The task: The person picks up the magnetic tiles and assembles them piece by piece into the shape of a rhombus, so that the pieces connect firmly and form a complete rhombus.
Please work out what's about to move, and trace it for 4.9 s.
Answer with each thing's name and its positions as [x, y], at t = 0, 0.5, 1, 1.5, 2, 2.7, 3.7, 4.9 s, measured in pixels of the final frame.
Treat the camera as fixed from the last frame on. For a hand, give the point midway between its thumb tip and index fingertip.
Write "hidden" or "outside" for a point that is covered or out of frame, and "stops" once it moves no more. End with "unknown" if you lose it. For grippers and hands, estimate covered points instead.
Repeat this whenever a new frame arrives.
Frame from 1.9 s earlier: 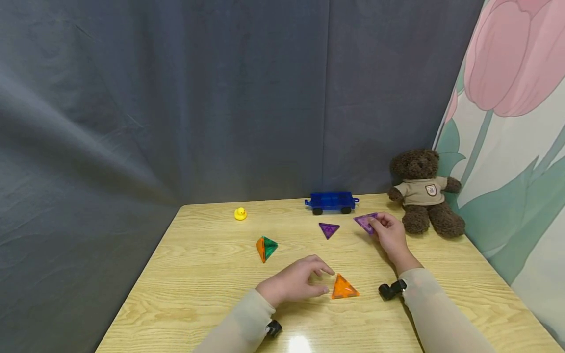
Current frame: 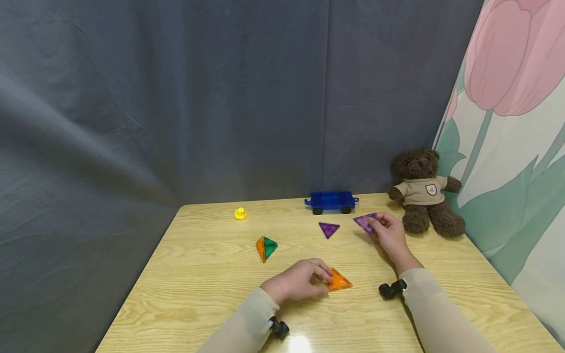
orange triangular magnetic tile: [337, 281] [333, 276] [326, 274] [321, 270] [319, 267] stops
purple triangular magnetic tile: [367, 221] [366, 222] [366, 222] [362, 222] [356, 223] [341, 225] [329, 232] [322, 244]
left hand: [338, 287] [334, 284] [328, 282] [321, 276] [320, 274] stops

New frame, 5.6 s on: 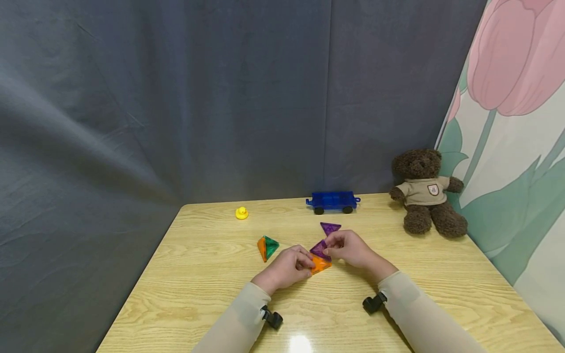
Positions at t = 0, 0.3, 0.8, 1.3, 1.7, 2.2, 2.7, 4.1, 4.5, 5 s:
right hand: [331, 250] [331, 251] [330, 256] [331, 261] [333, 261] [332, 261] [333, 260] [340, 247] [346, 236] [348, 230]

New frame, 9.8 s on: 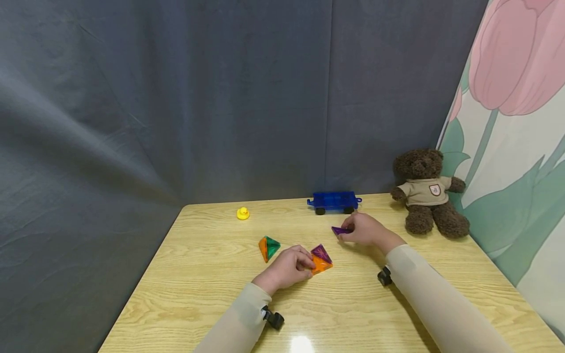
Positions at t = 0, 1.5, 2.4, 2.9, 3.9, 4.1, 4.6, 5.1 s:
purple triangular magnetic tile: [341, 230] [342, 232] [348, 232] [348, 230] [342, 222] [341, 222] [336, 229] [334, 239]
right hand: [346, 235] [351, 232] [359, 233] [359, 231] [355, 223] [353, 224] [349, 229] [343, 239]

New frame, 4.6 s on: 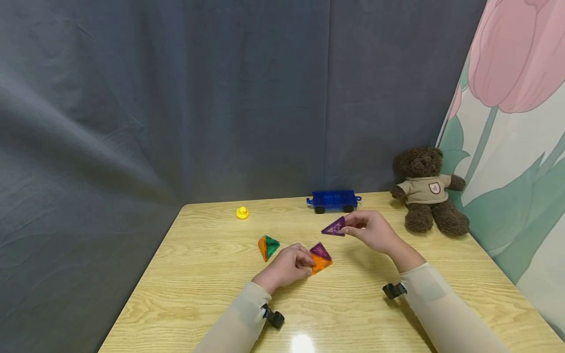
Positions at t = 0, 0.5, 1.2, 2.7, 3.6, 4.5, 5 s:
purple triangular magnetic tile: [335, 227] [333, 238] [326, 250] [323, 258] [322, 262] stops
right hand: [348, 228] [343, 238] [337, 247] [333, 255] stops

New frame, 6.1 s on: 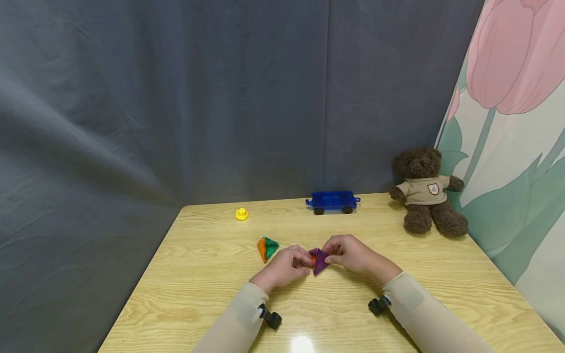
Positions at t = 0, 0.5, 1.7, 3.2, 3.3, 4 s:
orange triangular magnetic tile: [314, 259] [316, 257] [321, 248] [320, 250] stops
purple triangular magnetic tile: [317, 252] [319, 250] [324, 242] [323, 243] stops
purple triangular magnetic tile: [320, 262] [324, 258] [328, 250] [327, 251] [327, 252] [324, 255]
green and orange magnetic tile pyramid: [267, 248] [267, 248] [267, 248] [276, 253] [277, 254] [283, 257]
left hand: [318, 268] [316, 257] [277, 229] [284, 250] [286, 251] [292, 255]
right hand: [330, 258] [334, 255] [339, 247] [338, 248] [337, 249] [335, 251]

